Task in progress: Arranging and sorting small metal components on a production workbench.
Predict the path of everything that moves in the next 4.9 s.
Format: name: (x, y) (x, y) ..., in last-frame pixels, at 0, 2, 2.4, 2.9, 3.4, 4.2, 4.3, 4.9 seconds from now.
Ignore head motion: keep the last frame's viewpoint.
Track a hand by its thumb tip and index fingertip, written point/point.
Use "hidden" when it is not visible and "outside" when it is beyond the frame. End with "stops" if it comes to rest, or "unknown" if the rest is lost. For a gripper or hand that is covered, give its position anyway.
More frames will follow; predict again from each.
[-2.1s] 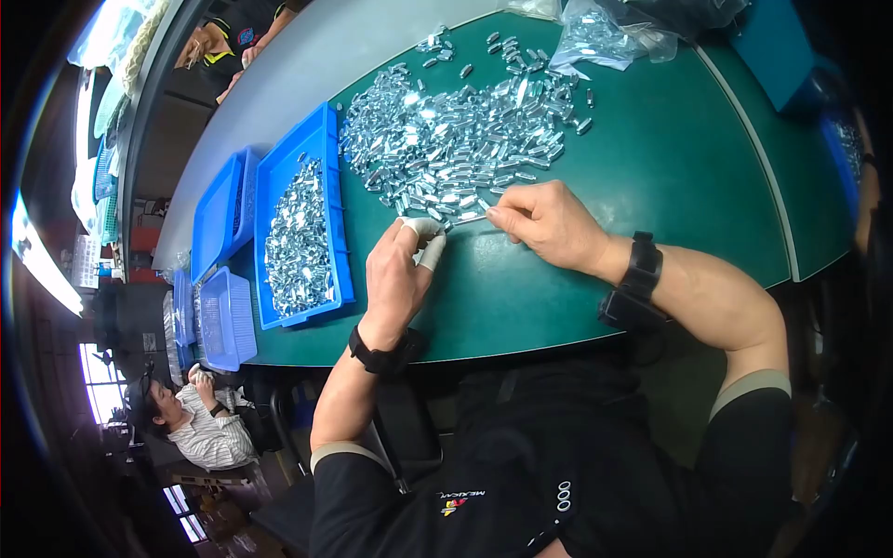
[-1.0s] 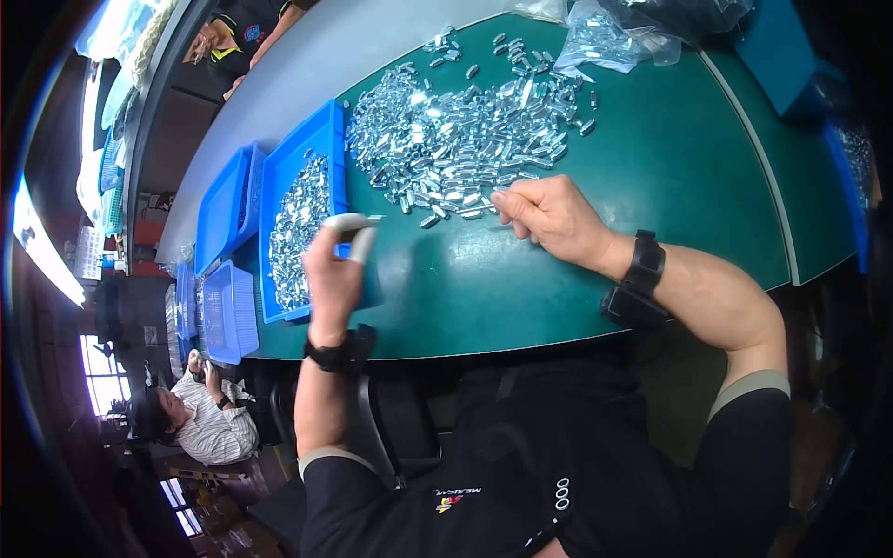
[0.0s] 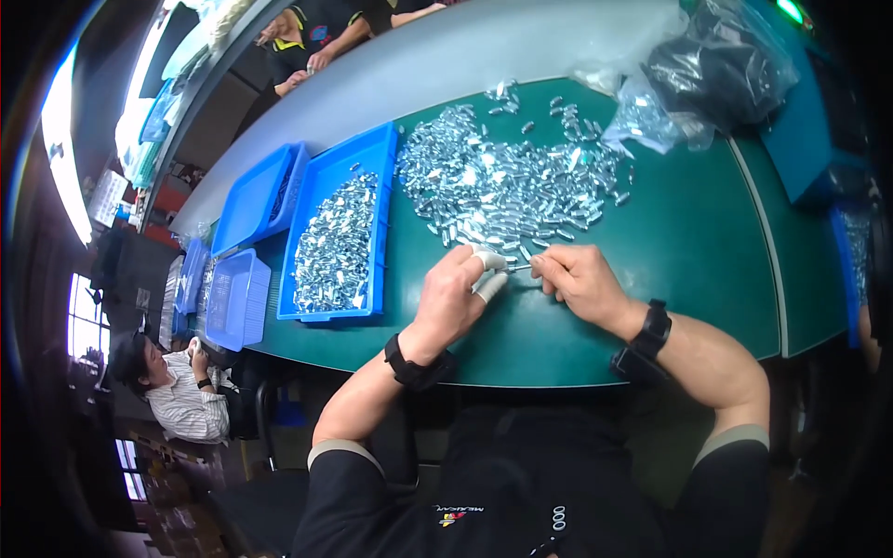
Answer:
thin metal rod: (522, 266) (524, 277) (523, 258) (520, 259) (518, 270) (520, 262) (531, 244) (533, 239)
small oval silver metal piece: hidden hidden hidden (473, 258) (502, 273) (481, 271) (420, 250) hidden
left hand: (498, 279)/(497, 269) (505, 285)/(506, 272) (359, 249)/(353, 234) (469, 271)/(470, 256) (498, 281)/(497, 268) (476, 278)/(475, 269) (412, 261)/(410, 249) (490, 279)/(501, 263)
right hand: (534, 258)/(540, 282) (531, 269)/(538, 285) (538, 247)/(543, 274) (537, 248)/(540, 272) (528, 264)/(538, 281) (532, 251)/(543, 274) (549, 232)/(553, 261) (551, 223)/(552, 255)

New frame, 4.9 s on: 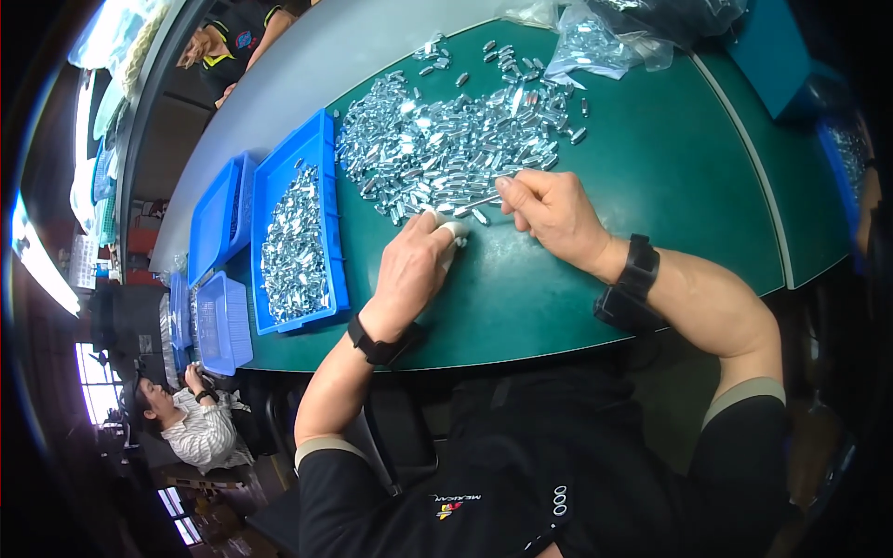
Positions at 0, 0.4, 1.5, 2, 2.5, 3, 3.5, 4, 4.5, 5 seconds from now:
thin metal rod: (484, 201) (472, 226) (472, 255) (473, 220) (482, 224) (487, 239) (491, 251) (490, 274) (478, 245) (486, 246)
small oval silver metal piece: (460, 240) (445, 242) (461, 258) hidden hidden hidden hidden hidden hidden hidden
small oval silver metal piece: hidden hidden hidden hidden (397, 235) (462, 256) (468, 260) (478, 275) hidden hidden
small oval silver metal piece: hidden hidden hidden hidden hidden (378, 208) (378, 208) (378, 208) (378, 208) (383, 234)
left hand: (451, 251)/(459, 232) (438, 254)/(439, 238) (468, 267)/(464, 252) (324, 243)/(317, 228) (396, 246)/(396, 229) (461, 268)/(456, 252) (472, 271)/(464, 258) (480, 285)/(469, 271) (324, 247)/(312, 232) (396, 247)/(384, 232)
right hand: (499, 179)/(509, 214) (486, 211)/(504, 231) (477, 250)/(506, 260) (486, 205)/(504, 234) (496, 211)/(508, 235) (508, 222)/(511, 242) (508, 235)/(510, 248) (491, 270)/(506, 278) (497, 230)/(510, 256) (498, 231)/(509, 259)

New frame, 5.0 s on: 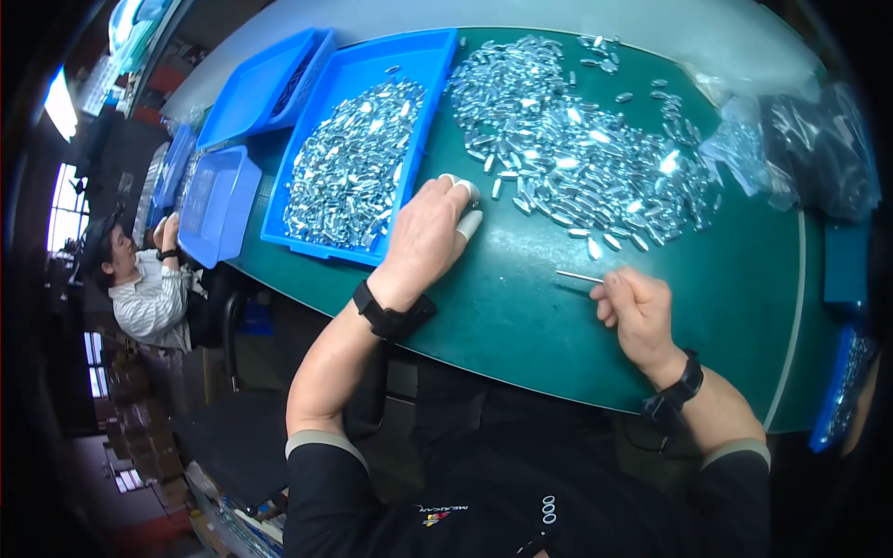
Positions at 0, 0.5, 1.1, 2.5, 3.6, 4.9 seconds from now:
small oval silver metal piece: (473, 202) (530, 247) (558, 276) (491, 243) hidden hidden
left hand: (476, 221)/(472, 200) (518, 254)/(517, 241) (549, 288)/(553, 272) (480, 247)/(483, 234) (514, 259)/(525, 243) (406, 181)/(407, 156)

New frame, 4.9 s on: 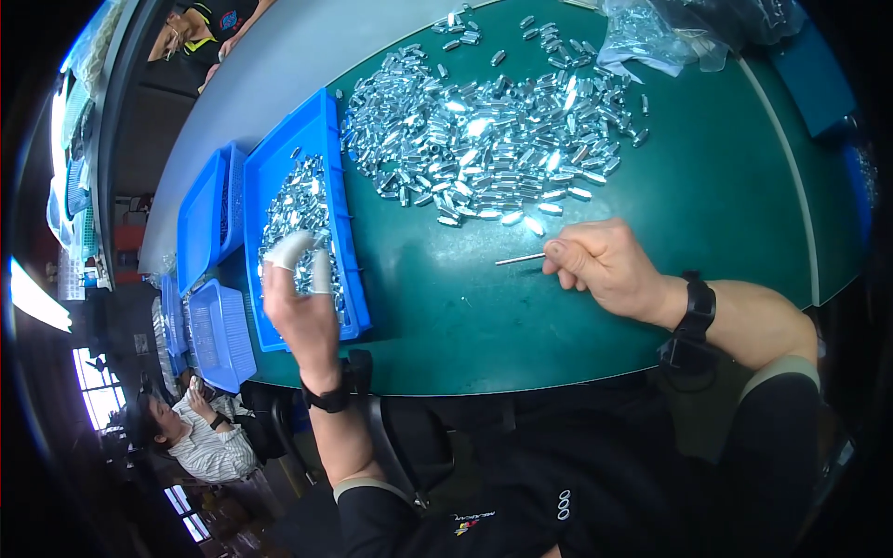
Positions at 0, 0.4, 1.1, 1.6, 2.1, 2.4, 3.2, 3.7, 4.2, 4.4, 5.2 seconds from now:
small oval silver metal piece: hidden (443, 230) (496, 260) (506, 256) (516, 267) hidden hidden hidden hidden hidden hidden
small oval silver metal piece: hidden hidden (450, 232) (450, 232) (450, 232) (450, 232) (504, 259) (526, 270) hidden hidden hidden
left hand: (334, 256)/(321, 236) (439, 241)/(445, 214) (492, 270)/(489, 253) (499, 271)/(498, 252) (511, 280)/(512, 263) (345, 251)/(331, 233) (491, 273)/(489, 257) (511, 278)/(513, 264) (317, 243)/(304, 230) (422, 225)/(413, 207) (505, 270)/(504, 252)
right hand: (549, 244)/(553, 276) (542, 249)/(546, 276) (547, 243)/(544, 263) (539, 253)/(549, 273) (540, 258)/(549, 276) (552, 231)/(552, 266) (541, 251)/(541, 262) (536, 259)/(549, 275) (551, 229)/(549, 264) (550, 231)/(549, 264) (542, 240)/(550, 268)

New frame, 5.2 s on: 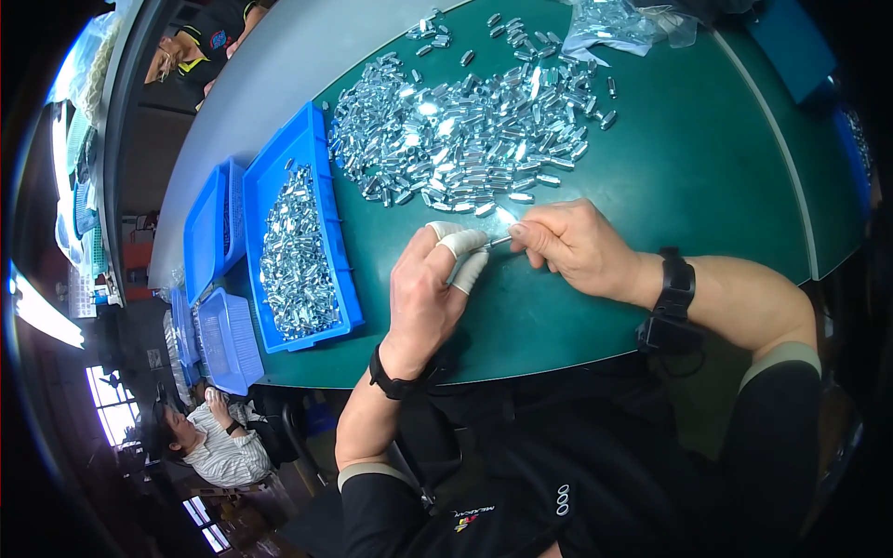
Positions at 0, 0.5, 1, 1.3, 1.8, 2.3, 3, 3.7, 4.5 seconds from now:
thin metal rod: (501, 240) (504, 228) (493, 222) (495, 229) (495, 232) (501, 242) (508, 249) (509, 245) (504, 236)
small oval silver metal piece: (483, 247) (444, 252) hidden hidden hidden hidden hidden hidden hidden
small oval silver metal piece: hidden hidden hidden (437, 226) (468, 243) (490, 246) (500, 254) (501, 250) hidden
left hand: (483, 260)/(478, 242) (436, 261)/(432, 245) (432, 234)/(435, 207) (432, 236)/(434, 215) (470, 253)/(464, 237) (483, 258)/(479, 242) (501, 264)/(494, 253) (506, 259)/(497, 251) (338, 233)/(324, 208)
right hand: (512, 228)/(526, 255) (521, 210)/(529, 241) (520, 211)/(520, 227) (516, 216)/(514, 225) (514, 224)/(514, 231) (511, 237)/(521, 242) (508, 241)/(542, 250) (510, 237)/(530, 247) (518, 212)/(536, 248)

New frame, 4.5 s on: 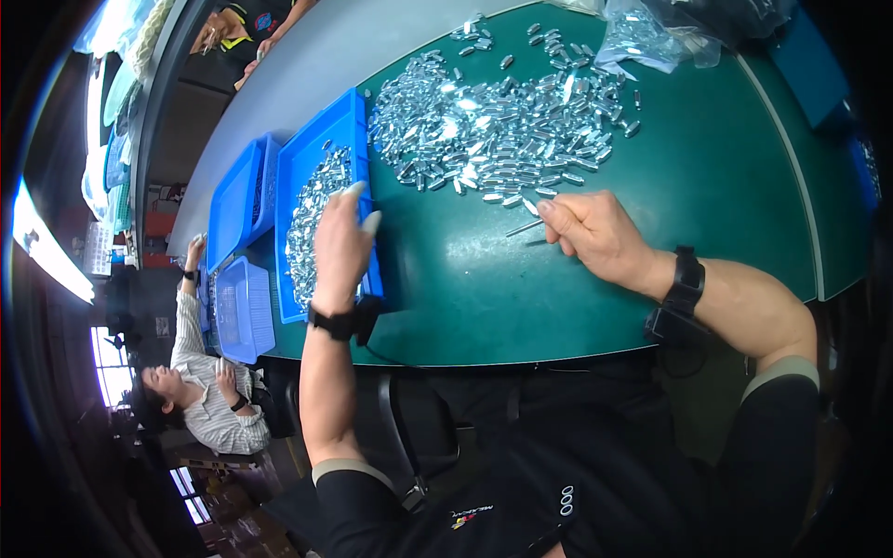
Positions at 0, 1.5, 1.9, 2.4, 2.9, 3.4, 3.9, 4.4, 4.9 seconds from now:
thin metal rod: (526, 227) (516, 230) (525, 229) (521, 238) (516, 219) (507, 242) (515, 224) (520, 234) (513, 246)
small oval silver metal piece: hidden (482, 232) (503, 237) (494, 247) hidden hidden hidden hidden hidden
small oval silver metal piece: hidden hidden hidden hidden hidden (468, 226) (482, 233) (499, 243) (498, 249)
left hand: (367, 214)/(357, 189) (481, 237)/(463, 214) (499, 246)/(482, 226) (490, 257)/(488, 241) (436, 244)/(435, 218) (467, 240)/(466, 222) (475, 240)/(469, 223) (498, 252)/(492, 234) (507, 258)/(502, 241)
right hand: (541, 205)/(555, 242) (544, 231)/(545, 237) (545, 226)/(543, 236) (543, 225)/(545, 247) (540, 209)/(543, 237) (528, 237)/(543, 248) (542, 211)/(544, 230) (534, 224)/(544, 241) (524, 248)/(540, 254)

